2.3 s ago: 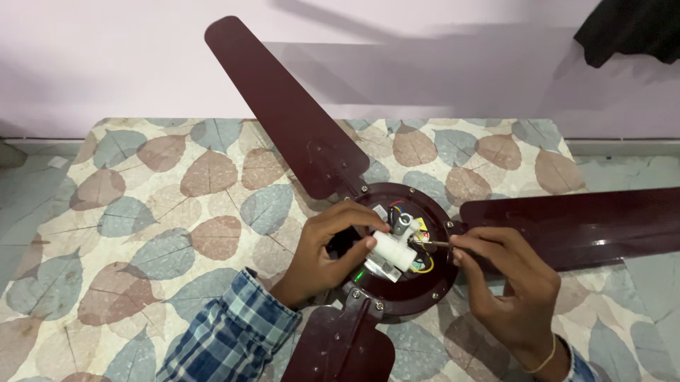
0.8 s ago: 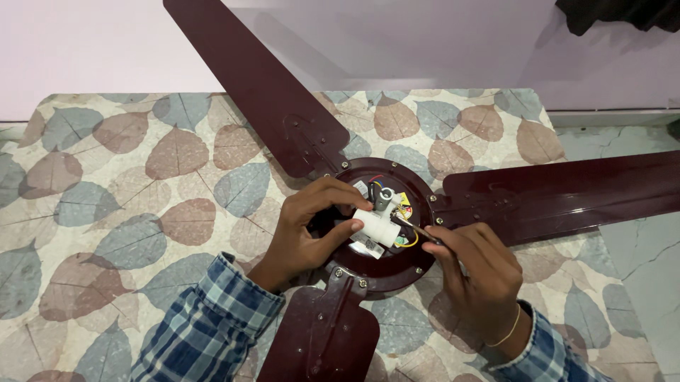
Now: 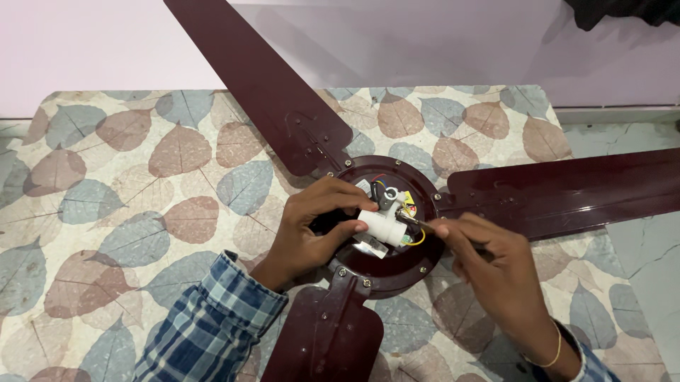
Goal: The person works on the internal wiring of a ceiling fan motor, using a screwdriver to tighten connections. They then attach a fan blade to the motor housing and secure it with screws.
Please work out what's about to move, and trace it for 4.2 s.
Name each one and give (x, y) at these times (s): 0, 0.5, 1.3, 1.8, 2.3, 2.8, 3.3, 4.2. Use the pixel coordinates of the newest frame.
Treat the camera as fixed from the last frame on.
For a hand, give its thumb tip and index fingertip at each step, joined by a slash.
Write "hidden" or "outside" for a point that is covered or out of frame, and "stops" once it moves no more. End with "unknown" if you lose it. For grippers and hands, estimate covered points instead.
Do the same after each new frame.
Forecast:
right hand: (446, 237)/(430, 228) (434, 234)/(428, 212) (434, 233)/(438, 221) (431, 239)/(441, 231) (431, 239)/(433, 225) (429, 243)/(432, 226) (430, 243)/(432, 224) (428, 252)/(437, 229)

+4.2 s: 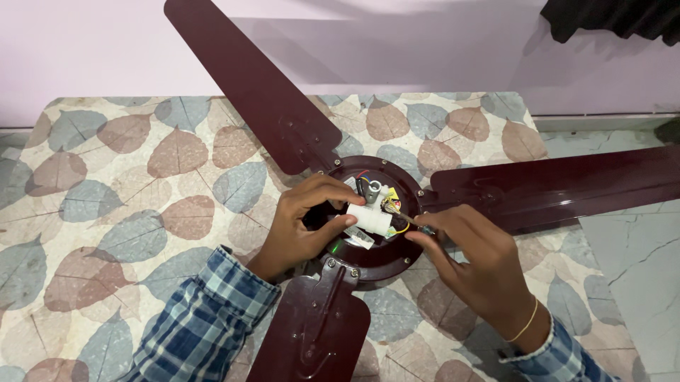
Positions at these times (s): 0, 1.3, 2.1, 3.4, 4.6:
small screwdriver: (421, 227) (420, 218) (424, 215) (421, 209) (417, 205)
right hand: (412, 242)/(420, 220) (424, 220)/(421, 200) (426, 219)/(426, 211) (414, 215)/(419, 210) (416, 219)/(418, 192)

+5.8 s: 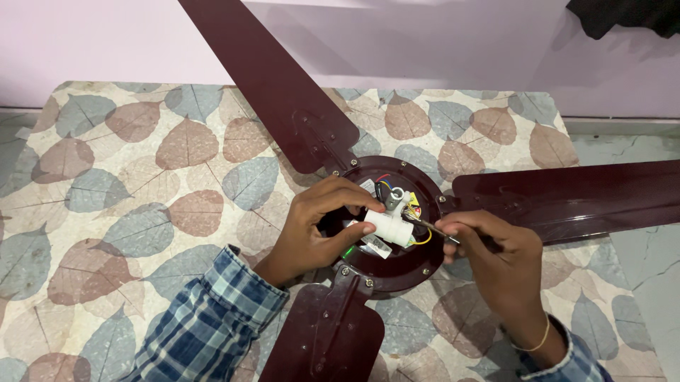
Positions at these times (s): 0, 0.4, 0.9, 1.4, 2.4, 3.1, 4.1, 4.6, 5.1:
right hand: (454, 225)/(442, 222) (445, 234)/(437, 218) (440, 245)/(439, 223) (445, 234)/(444, 213) (441, 227)/(442, 217) (431, 242)/(434, 222) (429, 252)/(431, 226) (436, 242)/(439, 223) (439, 243)/(429, 233)

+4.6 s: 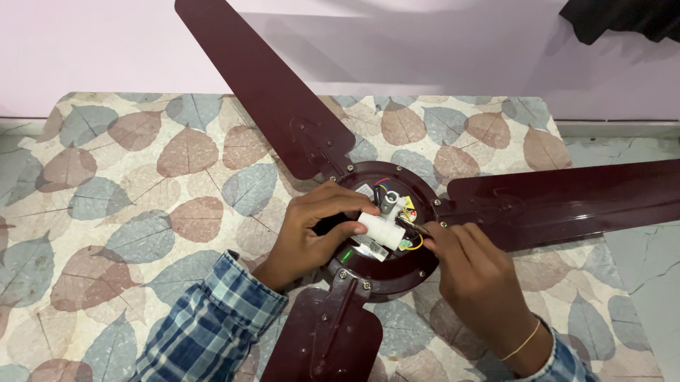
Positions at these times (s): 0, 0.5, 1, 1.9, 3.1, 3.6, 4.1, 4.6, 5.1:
maroon three-blade ceiling fan: (381, 227) (382, 226) (380, 228) (371, 230) (371, 230) (371, 221) (364, 216) (366, 219) (359, 217)
small screwdriver: (427, 235) (426, 232) (424, 234) (377, 288) (318, 223) (322, 210) (318, 207) (320, 208) (320, 215)
left hand: (367, 229)/(374, 208) (365, 230)/(376, 210) (366, 231)/(374, 209) (331, 300)/(323, 277) (326, 378)/(322, 326) (272, 288)/(302, 260) (258, 263)/(285, 238) (259, 266)/(290, 242) (260, 270)/(293, 248)
right hand: (431, 243)/(434, 224) (435, 244)/(425, 234) (431, 238)/(423, 261) (379, 306)/(368, 284) (300, 230)/(312, 222) (307, 213)/(320, 203) (310, 207)/(318, 198) (313, 209)/(317, 199) (334, 216)/(337, 208)

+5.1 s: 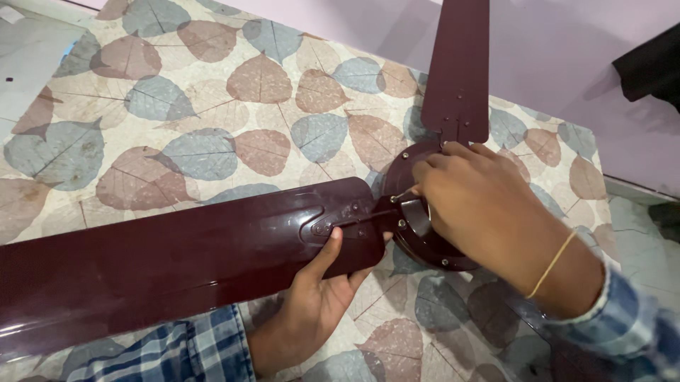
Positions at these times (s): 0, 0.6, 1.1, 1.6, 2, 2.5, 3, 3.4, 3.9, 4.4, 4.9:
right hand: (428, 195)/(431, 188) (438, 213)/(419, 192) (450, 197)/(413, 188) (444, 194)/(426, 169) (438, 209)/(413, 184) (432, 205)/(427, 192) (430, 209)/(420, 190) (424, 216)/(421, 202) (393, 229)/(395, 194) (412, 212)/(396, 194) (419, 210)/(410, 193)

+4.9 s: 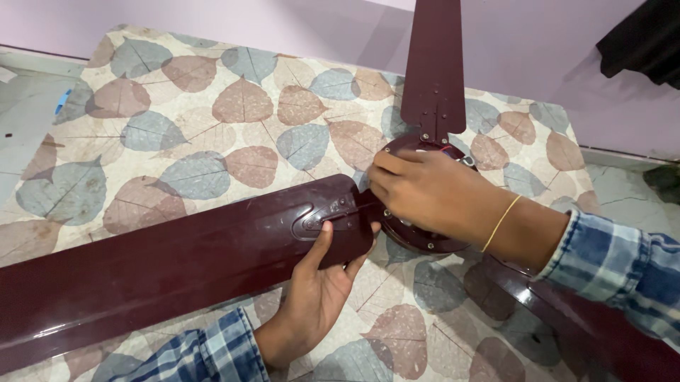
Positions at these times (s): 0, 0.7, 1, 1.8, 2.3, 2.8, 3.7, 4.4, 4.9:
right hand: (400, 197)/(390, 183) (412, 194)/(405, 181) (407, 198)/(407, 186) (411, 181)/(406, 161) (411, 201)/(403, 192) (424, 193)/(400, 171) (400, 202)/(402, 191) (397, 192)/(384, 172) (409, 206)/(400, 186)

